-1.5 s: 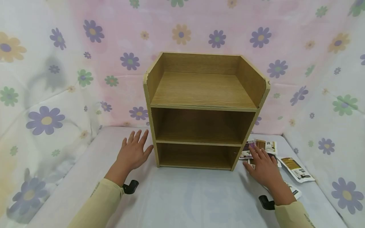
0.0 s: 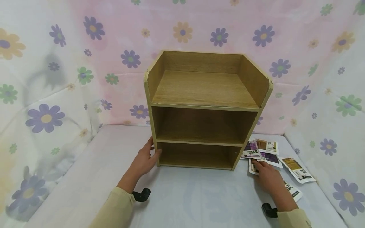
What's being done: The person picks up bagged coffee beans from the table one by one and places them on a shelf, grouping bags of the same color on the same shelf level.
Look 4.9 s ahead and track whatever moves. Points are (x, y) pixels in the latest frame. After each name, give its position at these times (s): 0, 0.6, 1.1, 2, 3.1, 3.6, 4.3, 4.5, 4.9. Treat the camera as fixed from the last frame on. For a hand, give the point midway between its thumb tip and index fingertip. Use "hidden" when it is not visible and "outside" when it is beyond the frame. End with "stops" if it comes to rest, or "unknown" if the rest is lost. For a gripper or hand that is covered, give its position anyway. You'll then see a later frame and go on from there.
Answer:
brown and white coffee bag: (257, 167) (258, 163) (260, 159) (272, 147) (276, 134) (268, 125) (246, 110) (240, 108) (230, 105)
right hand: (251, 168) (255, 163) (262, 158) (279, 148) (286, 135) (280, 126) (253, 111) (246, 109) (232, 106)

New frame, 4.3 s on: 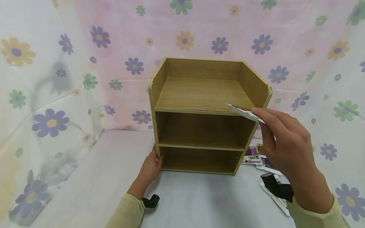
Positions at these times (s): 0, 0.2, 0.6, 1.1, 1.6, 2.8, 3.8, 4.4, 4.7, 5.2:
brown and white coffee bag: (246, 114) (241, 112) (231, 109) (230, 103) (229, 98) stops
right hand: (253, 115) (247, 113) (233, 110) (226, 107) (221, 102) (221, 99) (242, 123) (254, 139) (257, 145) (260, 159)

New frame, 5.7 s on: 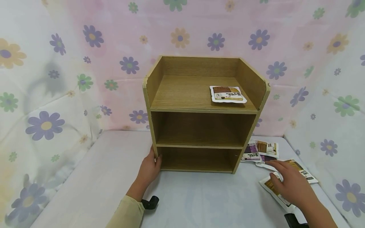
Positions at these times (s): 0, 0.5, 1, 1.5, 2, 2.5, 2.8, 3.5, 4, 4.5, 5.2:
yellow and white coffee bag: (278, 193) (278, 193) (278, 193) (281, 192) (281, 191) (282, 186) (280, 182) (275, 180) (272, 180) (266, 180) (250, 169)
right hand: (263, 169) (271, 182) (276, 192) (276, 198) (273, 198) (273, 187) (274, 184) (268, 176) (262, 171) (258, 166) (248, 159)

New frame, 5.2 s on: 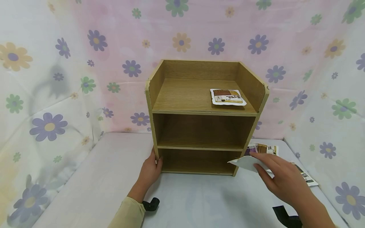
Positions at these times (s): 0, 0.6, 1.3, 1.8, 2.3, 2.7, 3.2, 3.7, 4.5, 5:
yellow and white coffee bag: (249, 163) (238, 154) (230, 140) (223, 129) (216, 121) (209, 112) (197, 106) (190, 107) (185, 101) (182, 96)
right hand: (248, 160) (240, 151) (234, 138) (230, 131) (225, 123) (217, 114) (201, 108) (186, 108) (177, 104) (175, 99)

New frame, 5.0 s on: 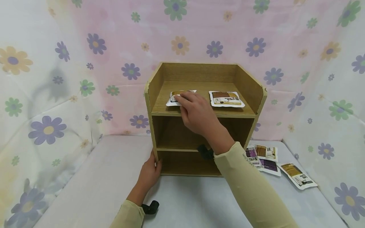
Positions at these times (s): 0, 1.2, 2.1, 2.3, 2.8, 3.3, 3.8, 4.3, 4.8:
right hand: (174, 101) (181, 108) (213, 130) (220, 134) (236, 146) (246, 154) (255, 159) (263, 166) (272, 171)

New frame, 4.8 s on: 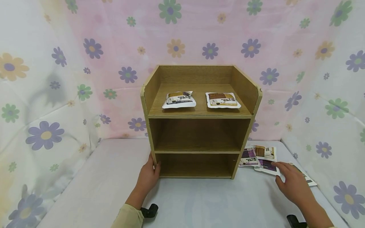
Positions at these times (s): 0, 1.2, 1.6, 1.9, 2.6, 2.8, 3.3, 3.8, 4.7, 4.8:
yellow and white coffee bag: (303, 176) (294, 174) (294, 174) (293, 174) (293, 173) (293, 172) (289, 171) (288, 171) (279, 167) (278, 167)
right hand: (271, 171) (289, 181) (288, 181) (290, 181) (294, 180) (294, 179) (292, 174) (291, 170) (281, 166) (280, 165)

